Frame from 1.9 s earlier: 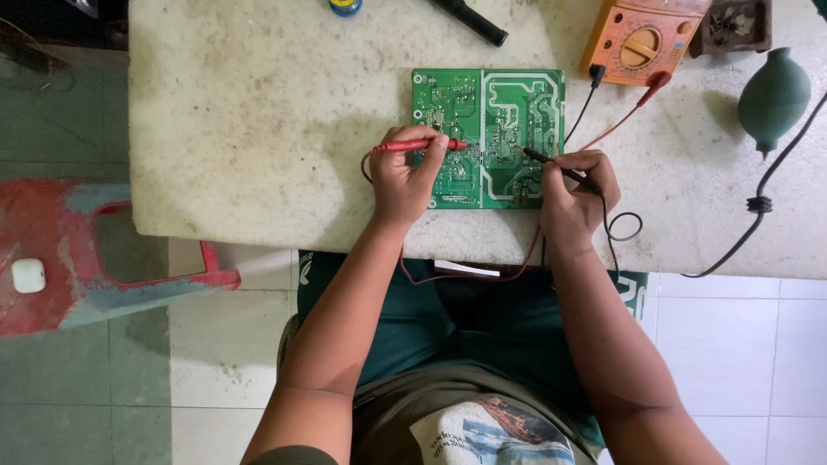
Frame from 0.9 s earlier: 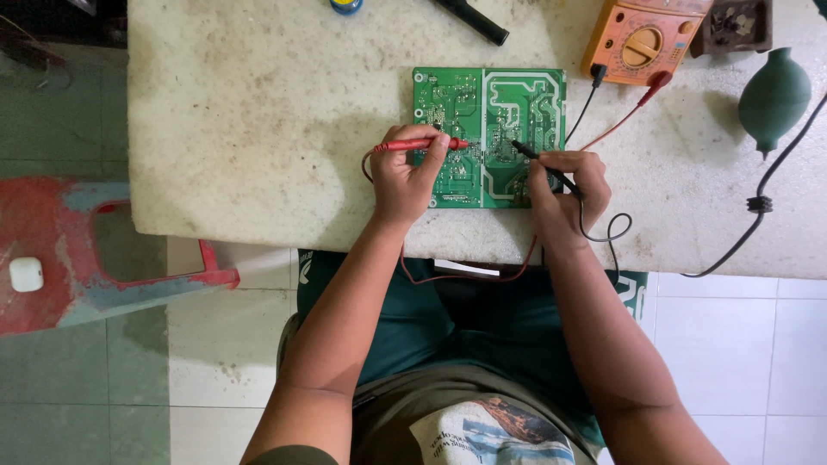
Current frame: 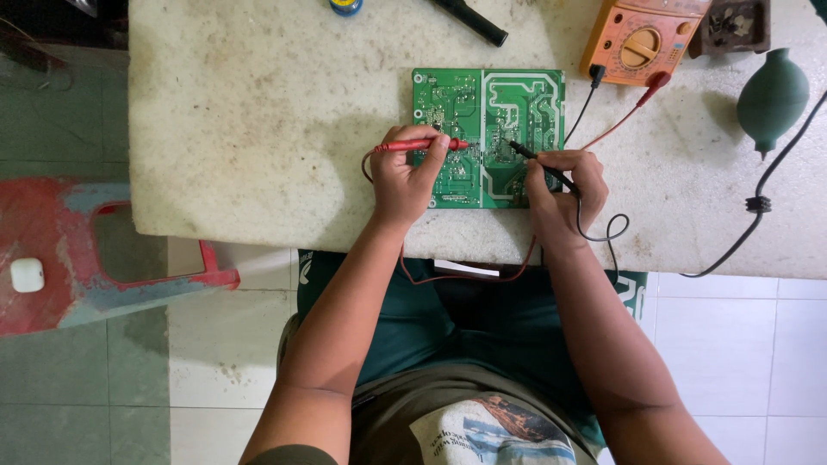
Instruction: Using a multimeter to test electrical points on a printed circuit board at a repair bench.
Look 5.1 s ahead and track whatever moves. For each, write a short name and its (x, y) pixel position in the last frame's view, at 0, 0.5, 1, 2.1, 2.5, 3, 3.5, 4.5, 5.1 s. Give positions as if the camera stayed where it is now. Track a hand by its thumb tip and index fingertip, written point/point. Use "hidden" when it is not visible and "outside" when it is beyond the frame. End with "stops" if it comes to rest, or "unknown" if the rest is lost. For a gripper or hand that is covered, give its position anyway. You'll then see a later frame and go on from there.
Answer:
red multimeter probe: (424, 143) (437, 149) (437, 148) (435, 149) (436, 149) (436, 149) (436, 149) (435, 148) (428, 113)
left hand: (448, 138)/(444, 138) (463, 149)/(460, 139) (463, 148)/(460, 139) (464, 148)/(460, 141) (464, 148)/(460, 140) (462, 148)/(460, 141) (464, 147)/(460, 140) (464, 148)/(460, 142) (453, 109)/(450, 114)

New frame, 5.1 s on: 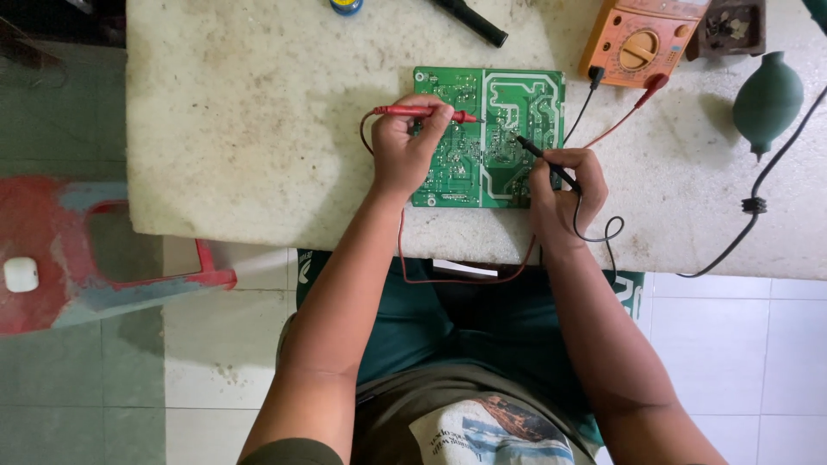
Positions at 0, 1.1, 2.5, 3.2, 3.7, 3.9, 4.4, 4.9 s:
left hand: (453, 109)/(450, 114) (459, 111)/(455, 117) (461, 113)/(454, 115) (467, 117)/(464, 114) stops

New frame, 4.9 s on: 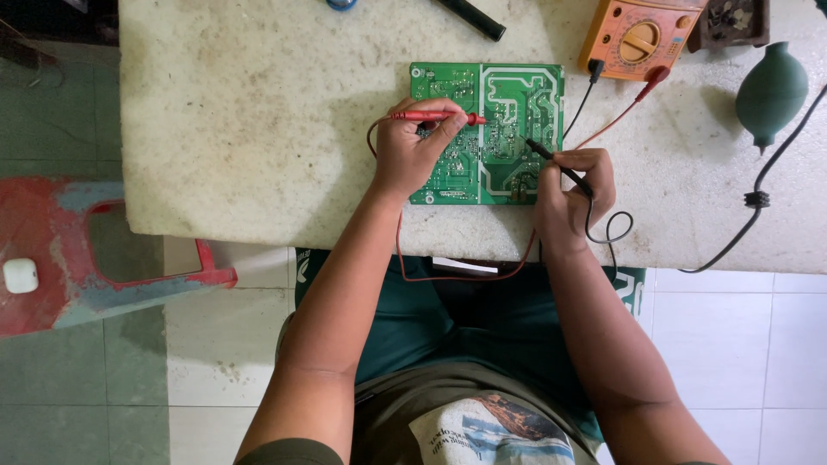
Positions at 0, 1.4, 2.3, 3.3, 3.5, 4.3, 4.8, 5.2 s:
black multimeter probe: (558, 164) (554, 161) (557, 161) (562, 129) stops
right hand: (558, 165)/(558, 164) (553, 162)/(555, 162) (557, 161)/(559, 159) (556, 130)/(562, 128) stops

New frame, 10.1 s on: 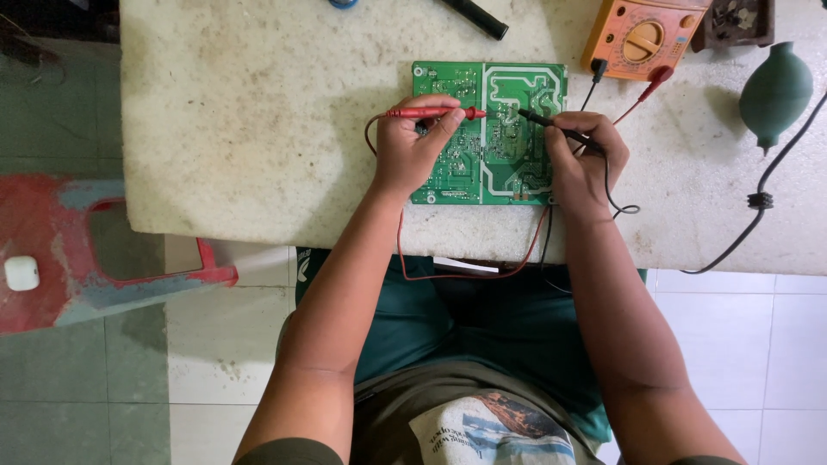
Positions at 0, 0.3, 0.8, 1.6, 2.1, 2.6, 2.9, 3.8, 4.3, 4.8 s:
black multimeter probe: (558, 127) (557, 126) (557, 126) (557, 126) (557, 125) (557, 125) (556, 126) (610, 111) (596, 118) (595, 117)
right hand: (550, 128)/(559, 124) (550, 124)/(557, 120) (549, 125)/(556, 119) (547, 127)/(555, 121) (548, 125)/(555, 120) (549, 126)/(556, 120) (548, 125)/(556, 119) (591, 109)/(604, 106) (579, 115)/(593, 117) (580, 114)/(590, 115)

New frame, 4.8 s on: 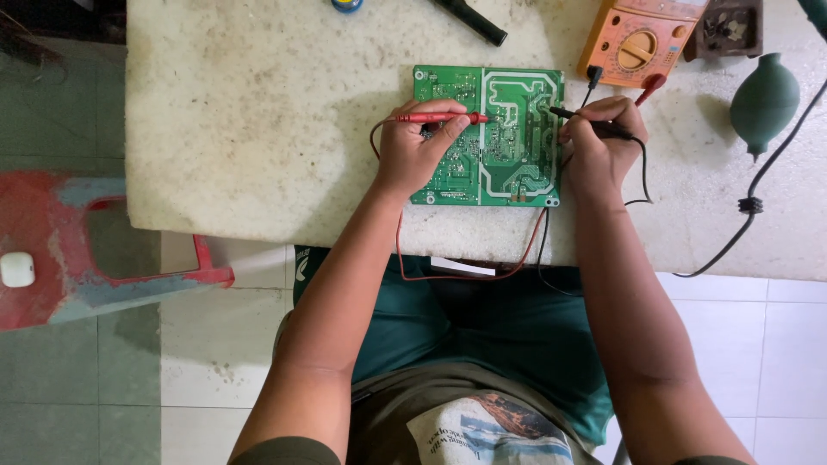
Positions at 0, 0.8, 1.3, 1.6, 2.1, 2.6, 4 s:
red multimeter probe: (438, 118) (490, 98) (487, 106) stops
left hand: (468, 118)/(467, 110) (513, 105)/(517, 93) (519, 108)/(518, 96) (519, 109)/(518, 100) stops

